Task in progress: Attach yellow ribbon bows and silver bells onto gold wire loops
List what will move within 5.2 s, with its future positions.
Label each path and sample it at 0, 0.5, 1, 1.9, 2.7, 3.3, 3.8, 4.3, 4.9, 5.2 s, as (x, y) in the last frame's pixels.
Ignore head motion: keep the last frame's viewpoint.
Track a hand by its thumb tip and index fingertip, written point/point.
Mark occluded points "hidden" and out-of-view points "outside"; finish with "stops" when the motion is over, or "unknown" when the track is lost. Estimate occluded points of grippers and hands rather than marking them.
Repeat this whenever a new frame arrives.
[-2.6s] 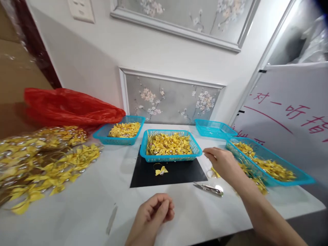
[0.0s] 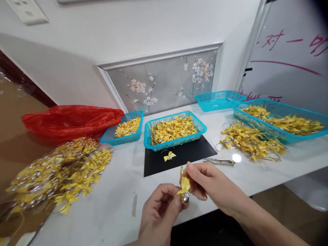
yellow bow with bell on gold loop: (184, 188) (187, 192) (188, 200) (182, 194) (186, 198) (187, 197) (186, 200) (188, 201) (186, 202) (186, 206)
left hand: (184, 193)/(182, 196) (174, 189)/(181, 194) (185, 191)/(181, 194) (173, 191)/(175, 194) (185, 200)/(192, 204) (188, 201)/(184, 205) (183, 198)/(186, 208) (187, 201)/(189, 214) (180, 205)/(188, 212) (186, 193)/(188, 208)
right hand: (184, 163)/(187, 187) (182, 176)/(189, 189) (180, 178)/(189, 195) (189, 196)/(188, 197) (185, 191)/(188, 206) (189, 186)/(190, 203) (187, 192)/(188, 207) (187, 186)/(189, 206) (188, 194)/(187, 209) (185, 192)/(187, 208)

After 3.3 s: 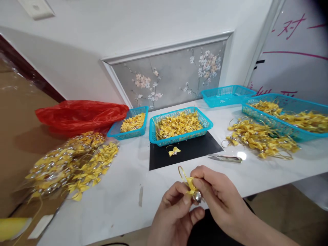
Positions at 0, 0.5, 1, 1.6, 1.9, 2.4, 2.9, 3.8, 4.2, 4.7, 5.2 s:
yellow bow with bell on gold loop: (192, 189) (191, 192) (193, 193) (191, 194) (191, 198) (199, 204) (189, 189) (188, 186) (187, 188) (192, 191) (189, 199)
left hand: (193, 193)/(189, 197) (188, 190)/(191, 200) (192, 193)/(194, 205) (185, 197)/(193, 203) (191, 185)/(192, 200) (196, 195)/(187, 177) (191, 187)/(184, 180) (188, 180)/(188, 191) (185, 178)/(186, 189) (192, 178)/(191, 193) (187, 183)/(188, 187)
right hand: (194, 179)/(195, 195) (192, 185)/(193, 199) (192, 179)/(194, 198) (193, 187)/(192, 200) (190, 185)/(192, 200) (189, 190)/(192, 200) (194, 182)/(197, 193) (193, 178)/(200, 192) (200, 174)/(200, 189) (198, 188)/(201, 201) (202, 180)/(197, 192)

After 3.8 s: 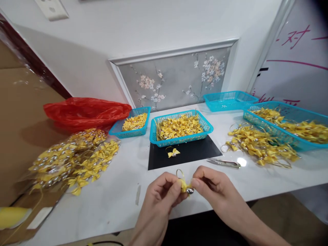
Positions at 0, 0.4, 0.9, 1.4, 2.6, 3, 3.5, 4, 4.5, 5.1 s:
yellow bow with bell on gold loop: (186, 187) (185, 188) (189, 192) (186, 199) (188, 191) (189, 183) (192, 192) (193, 186) (192, 195) (192, 197)
left hand: (185, 181)/(185, 192) (183, 179)/(183, 190) (190, 180)/(188, 194) (184, 183)/(185, 188) (184, 181)/(184, 188) (183, 179)/(183, 182) (186, 185)/(182, 187) (193, 191)/(190, 180) (193, 193)/(195, 194) (193, 197)/(196, 197)
right hand: (190, 179)/(197, 194) (198, 176)/(197, 190) (195, 189)/(197, 203) (199, 182)/(194, 194) (198, 176)/(200, 187) (182, 192)/(186, 210) (197, 198)/(216, 214) (192, 193)/(200, 212) (208, 199)/(194, 197) (202, 210)/(193, 216)

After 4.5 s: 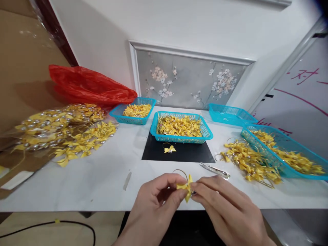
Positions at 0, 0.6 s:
right hand: (201, 196)/(190, 191) (195, 204)/(188, 206)

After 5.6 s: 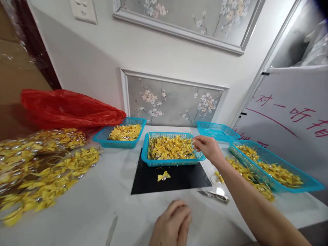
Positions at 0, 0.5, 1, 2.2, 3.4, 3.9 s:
yellow bow with bell on gold loop: (196, 146) (209, 200) (204, 213) (213, 224) (209, 223) (211, 228)
left hand: (186, 215)/(196, 216) (205, 206)/(203, 190) (199, 208)/(207, 200) (203, 223)/(207, 214) (214, 229)/(206, 212) (210, 230)/(208, 221)
right hand: (191, 139)/(190, 139) (210, 176)/(200, 177) (213, 197)/(207, 188) (221, 218)/(213, 208) (217, 219)/(220, 238) (219, 220)/(219, 239)

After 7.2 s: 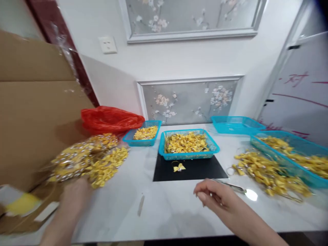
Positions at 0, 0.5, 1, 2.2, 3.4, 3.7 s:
yellow bow with bell on gold loop: hidden hidden (200, 168) (210, 201) (205, 198) (203, 202)
left hand: (99, 174)/(97, 177) (138, 185)/(136, 176) (176, 176)/(183, 172) (205, 191)/(213, 192) (207, 195)/(209, 201) (206, 192)/(204, 196)
right hand: (200, 191)/(196, 197) (197, 139)/(197, 136) (199, 148)/(203, 156) (214, 195)/(216, 208) (212, 204)/(206, 191) (214, 210)/(212, 210)

